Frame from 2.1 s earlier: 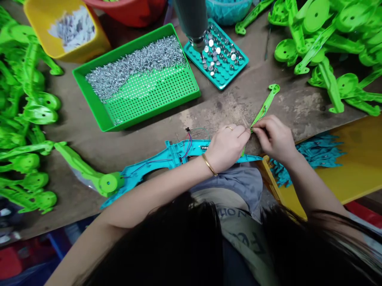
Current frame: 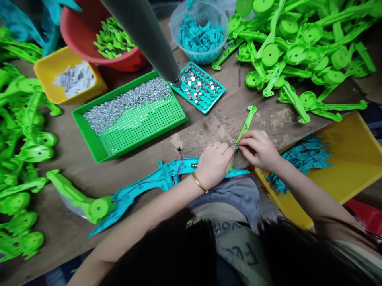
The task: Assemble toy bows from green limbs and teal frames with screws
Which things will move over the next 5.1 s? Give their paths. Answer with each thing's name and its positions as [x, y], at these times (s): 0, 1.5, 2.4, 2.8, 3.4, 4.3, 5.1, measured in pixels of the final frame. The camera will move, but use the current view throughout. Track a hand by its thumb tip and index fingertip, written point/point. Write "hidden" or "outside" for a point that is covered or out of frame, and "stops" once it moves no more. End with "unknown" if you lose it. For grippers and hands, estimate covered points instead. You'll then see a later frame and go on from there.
left hand: [234, 154]/[234, 149] [233, 155]/[233, 149] [238, 151]/[241, 137] [240, 151]/[241, 137] [233, 149]/[233, 148] stops
right hand: [241, 148]/[237, 146] [241, 143]/[238, 142] [246, 137]/[241, 132] [247, 138]/[242, 133] [240, 146]/[237, 144] [239, 146]/[236, 146] [237, 148]/[236, 147]

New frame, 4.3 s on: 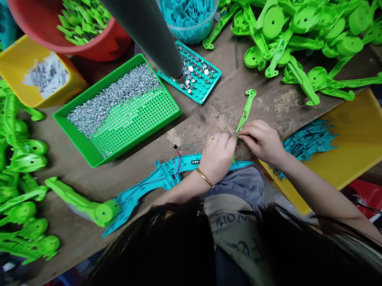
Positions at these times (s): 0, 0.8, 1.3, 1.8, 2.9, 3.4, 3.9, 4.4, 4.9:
green bow limb half with wire channel: [243, 119] [242, 118] [242, 116] [242, 119] [241, 119] [242, 118] [242, 116] [242, 115] [239, 126]
left hand: [233, 144]/[234, 139] [234, 144]/[234, 139] [232, 146]/[233, 139] [233, 146]/[234, 139] [233, 147]/[234, 139] [234, 146]/[234, 140] [234, 146]/[234, 142] [236, 146]/[239, 132] [228, 160]/[223, 155]
right hand: [241, 136]/[237, 137] [239, 139]/[237, 139] [236, 137]/[236, 138] [243, 124]/[241, 122] [244, 121]/[243, 121] [244, 122]/[245, 123] [241, 128]/[245, 122] [243, 123]/[243, 123] [241, 138]/[237, 136]

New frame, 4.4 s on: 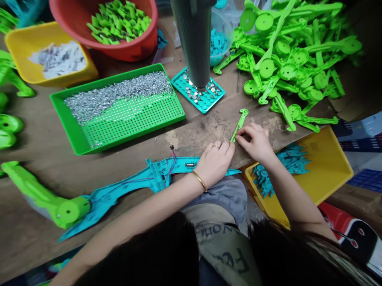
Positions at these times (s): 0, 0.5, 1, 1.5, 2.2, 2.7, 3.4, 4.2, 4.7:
green bow limb half with wire channel: [237, 130] [234, 138] [234, 137] [234, 137] [229, 135] [230, 134] [228, 135] [228, 133] [223, 141]
left hand: [229, 155]/[232, 144] [220, 166]/[217, 162] [224, 158]/[222, 156] [216, 158]/[216, 159] [192, 167]/[198, 161] [188, 163]/[196, 162] [183, 163]/[192, 165] [189, 168]/[188, 167] [184, 171]/[197, 160]
right hand: [237, 137]/[236, 137] [234, 149]/[231, 147] [232, 151]/[225, 148] [228, 153]/[228, 150] [224, 148]/[222, 141] [206, 164]/[201, 159] [197, 163]/[196, 162] [205, 160]/[205, 157] [230, 33]/[226, 35]

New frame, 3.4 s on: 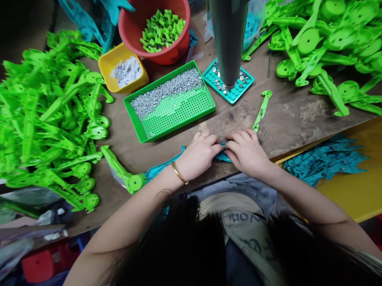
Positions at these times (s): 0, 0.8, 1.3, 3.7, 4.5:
green bow limb half with wire channel: [257, 122] [257, 120] [252, 128] stops
translucent plastic blade insert: hidden hidden hidden outside [269, 128]
left hand: [214, 149]/[222, 151] [220, 154]/[218, 153] [216, 156]/[227, 145] [195, 132]/[199, 116] [253, 161]/[245, 143]
right hand: [227, 150]/[225, 149] [235, 146]/[234, 144] [264, 4]/[258, 7] outside/[274, 1] [269, 120]/[273, 123]

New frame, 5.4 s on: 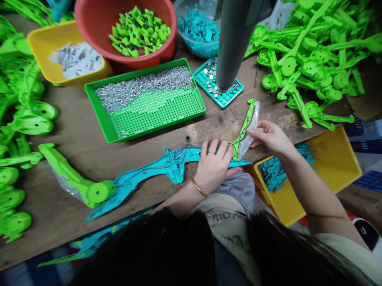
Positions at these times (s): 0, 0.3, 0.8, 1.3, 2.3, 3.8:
left hand: [240, 168]/[232, 146] [241, 168]/[232, 146] [238, 167]/[239, 149] [235, 168]/[237, 151] [232, 163]/[237, 149] [231, 163]/[236, 148]
right hand: [247, 132]/[250, 129] [243, 132]/[250, 131] [249, 118]/[254, 116] [254, 107]/[253, 107] [358, 74]/[358, 74] [322, 95]/[320, 86]

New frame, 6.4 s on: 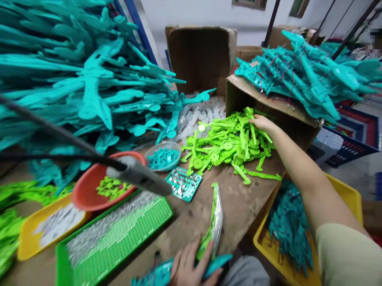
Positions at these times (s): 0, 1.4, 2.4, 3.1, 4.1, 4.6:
green bow limb half with wire channel: hidden [213, 216] [214, 225] [220, 217] [224, 213] [223, 213]
translucent plastic blade insert: [218, 218] [218, 218] [216, 232] [223, 223] [228, 211] [226, 224]
green bow limb cover: [249, 119] [217, 220] [214, 224] [219, 216] [222, 211] [222, 211]
right hand: [247, 119]/[247, 118] [215, 258]/[206, 236] [214, 248]/[202, 228] [218, 190]/[220, 184] [220, 186]/[220, 191] [215, 208]/[222, 205]

